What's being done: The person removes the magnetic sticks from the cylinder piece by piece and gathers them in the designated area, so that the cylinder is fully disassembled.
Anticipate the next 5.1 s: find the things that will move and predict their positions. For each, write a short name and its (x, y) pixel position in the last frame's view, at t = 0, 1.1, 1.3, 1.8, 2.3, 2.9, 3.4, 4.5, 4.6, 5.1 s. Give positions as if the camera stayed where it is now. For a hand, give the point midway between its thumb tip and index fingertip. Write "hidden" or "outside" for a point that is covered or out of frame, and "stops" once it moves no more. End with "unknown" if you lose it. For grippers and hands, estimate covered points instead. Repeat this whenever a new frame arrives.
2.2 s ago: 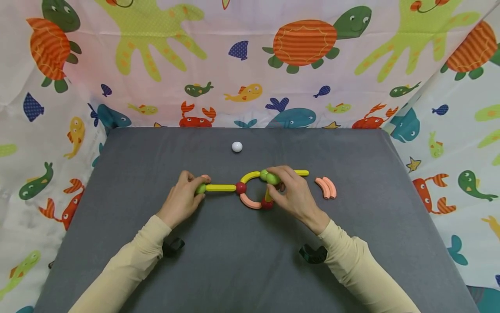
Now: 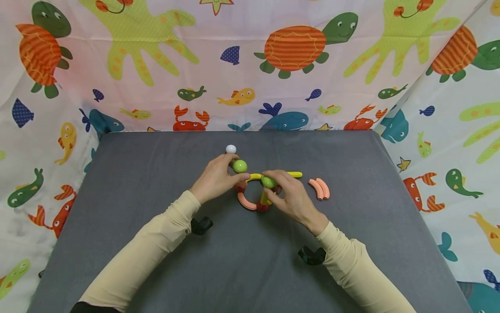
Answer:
green ball: (240, 166) (239, 169) (233, 176) (219, 202) (232, 188) stops
green ball: (269, 182) (268, 181) (266, 179) (260, 185) (267, 186) (269, 185) (272, 186) (267, 189) (264, 189) (274, 171)
green ball: hidden hidden (257, 178) (245, 182) stops
curved yellow stick: (254, 177) (252, 176) (246, 178) (233, 189) (240, 185) stops
red ball: (240, 188) hidden hidden (233, 207) hidden hidden (229, 210) stops
curved pink stick: (245, 203) (246, 204) (246, 208) (247, 215) stops
curved pink stick: hidden (241, 182) (236, 189) (224, 213) (236, 202) stops
left hand: (247, 168) (244, 186) (240, 191) (235, 208) (237, 202) (239, 205) (227, 200) (272, 203) (271, 204) (275, 202)
right hand: (266, 183) (265, 184) (263, 183) (262, 185) (265, 186) (266, 186) (268, 188) (264, 191) (263, 191) (272, 171)

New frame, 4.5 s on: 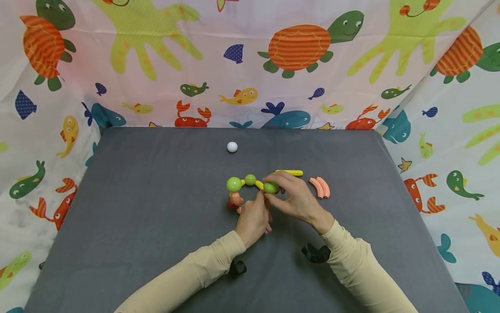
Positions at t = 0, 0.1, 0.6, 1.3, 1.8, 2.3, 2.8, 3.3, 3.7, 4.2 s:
green ball: (234, 185) (234, 185) (234, 185) (234, 185) (234, 185) (234, 185) (236, 186) (242, 197) (247, 198) (246, 199)
green ball: (270, 187) (268, 187) (277, 168) (253, 160) (212, 151) stops
green ball: (250, 180) (250, 180) (250, 180) (250, 180) (250, 180) (250, 180) (251, 181) (226, 187) hidden hidden
straight yellow stick: hidden hidden (272, 196) (270, 197) (269, 194) (270, 195) (270, 196) (258, 176) (254, 174) (254, 174)
curved yellow stick: (243, 182) (243, 182) (243, 182) (243, 182) (243, 182) (243, 182) (244, 182) (225, 195) (231, 210) (231, 210)
curved yellow stick: (259, 184) (259, 184) (259, 184) (259, 184) (259, 184) (259, 184) (262, 187) (241, 181) stops
red ball: hidden hidden hidden hidden hidden (264, 206) (263, 207) (256, 187) stops
curved pink stick: (249, 212) (249, 212) (249, 212) (249, 212) (249, 212) (249, 212) (249, 213) (257, 200) stops
curved pink stick: (236, 199) (236, 199) (236, 199) (236, 199) (236, 199) (236, 199) (238, 199) (251, 206) (255, 205) (257, 204)
left hand: (273, 201) (272, 202) (276, 200) (275, 199) (274, 197) (240, 217) (240, 202) (248, 211) (241, 202) (257, 198)
right hand: (265, 189) (264, 189) (274, 169) (264, 160) (275, 189) (268, 197) (267, 206) (262, 185) (266, 192) (253, 204)

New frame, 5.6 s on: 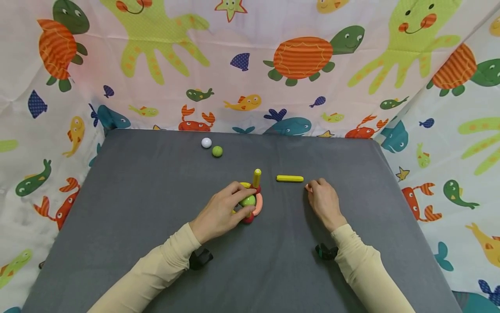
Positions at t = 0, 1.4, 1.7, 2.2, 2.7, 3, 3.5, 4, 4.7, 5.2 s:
green ball: (248, 201) (252, 201) (252, 201) (264, 184) (256, 187) (242, 184) (201, 157) (205, 157) stops
left hand: (257, 201) (252, 206) (250, 207) (256, 207) (249, 190) (245, 183) (205, 157) (209, 157) (248, 217) (249, 216)
right hand: (308, 188) (248, 203) (248, 203) (261, 184) (254, 189) (251, 188) (281, 196) (274, 201) (247, 213) (248, 212)

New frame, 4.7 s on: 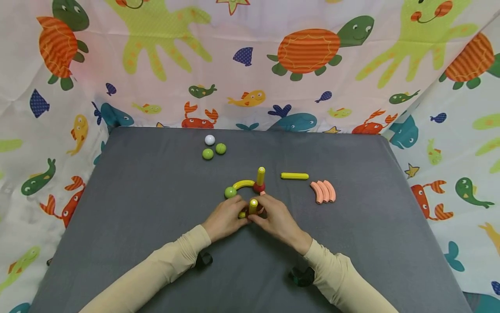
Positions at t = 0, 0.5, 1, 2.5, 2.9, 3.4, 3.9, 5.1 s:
straight yellow stick: (253, 206) (254, 206) (278, 190) (282, 182) (282, 182) (289, 181) stops
straight yellow stick: (261, 177) (261, 177) (261, 177) (261, 177) (261, 177) (261, 176) (261, 175) (286, 186)
left hand: (252, 216) (253, 215) (253, 215) (253, 215) (253, 212) (258, 185) (260, 186) (243, 185)
right hand: (251, 212) (252, 211) (279, 194) (287, 179) (282, 180) (260, 182) (260, 183) (296, 184)

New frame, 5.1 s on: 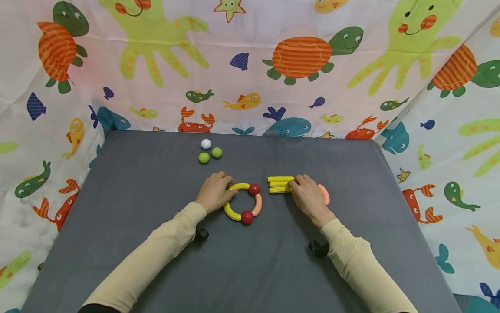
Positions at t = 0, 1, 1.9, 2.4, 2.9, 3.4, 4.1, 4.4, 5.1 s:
green ball: hidden (225, 208) (230, 209) (233, 210) (235, 216) (237, 220) stops
curved yellow stick: (231, 214) (239, 219) (248, 221) (242, 223) (242, 223) (247, 227) (246, 206) (216, 192) (164, 183)
curved yellow stick: (239, 186) (229, 191) (227, 193) (233, 188) (227, 194) (226, 199) (226, 205) stops
red ball: (247, 217) hidden hidden (262, 204) (259, 195) stops
red ball: (254, 189) (241, 185) (239, 186) (242, 184) (233, 187) (230, 191) stops
curved pink stick: (259, 204) (252, 192) (252, 190) (255, 188) (247, 186) stops
left hand: (238, 188) (230, 207) (248, 221) (238, 207) (237, 216) (240, 221) (247, 210) (217, 195) (170, 185)
right hand: (291, 187) (253, 214) (256, 211) (263, 206) (245, 222) (247, 224) (252, 199) (261, 194) (265, 201)

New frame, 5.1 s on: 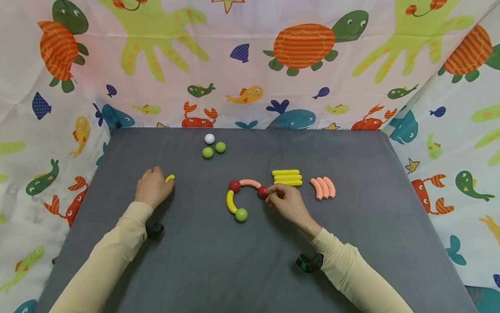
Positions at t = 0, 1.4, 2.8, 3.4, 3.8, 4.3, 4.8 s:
green ball: (241, 215) (257, 213) (219, 160) stops
curved yellow stick: (230, 203) (243, 216) (237, 212) (241, 211) (256, 213) (255, 207) (255, 201)
red ball: (263, 192) (263, 192) (263, 192) (254, 181) (239, 183) stops
red ball: (234, 186) (229, 194) (232, 196) (233, 200) (245, 212) stops
curved pink stick: (250, 183) (250, 183) (250, 183) (239, 183) (234, 192) stops
left hand: (174, 181) (248, 216) (222, 164) (237, 202) (249, 212) (250, 213) (255, 206)
right hand: (269, 195) (253, 211) (263, 204) (251, 214) (258, 211) (257, 214) (261, 194)

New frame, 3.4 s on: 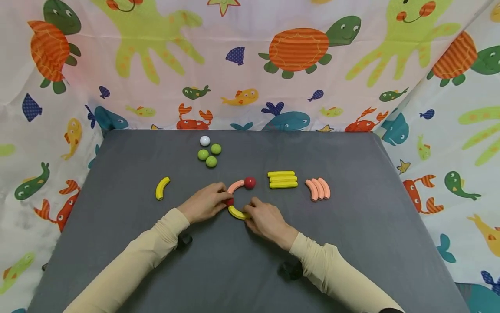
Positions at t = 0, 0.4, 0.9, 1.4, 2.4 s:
curved yellow stick: (237, 213) (252, 215) (251, 209) (251, 202) (175, 181)
red ball: (250, 183) (235, 185) stops
red ball: (229, 202) (241, 214) stops
curved pink stick: (235, 185) (231, 194) (231, 194) (231, 197) (231, 202)
left hand: (233, 204) (245, 214) (247, 215) (251, 207) (173, 185)
right hand: (247, 215) (254, 212) (253, 215) (257, 196) (260, 202)

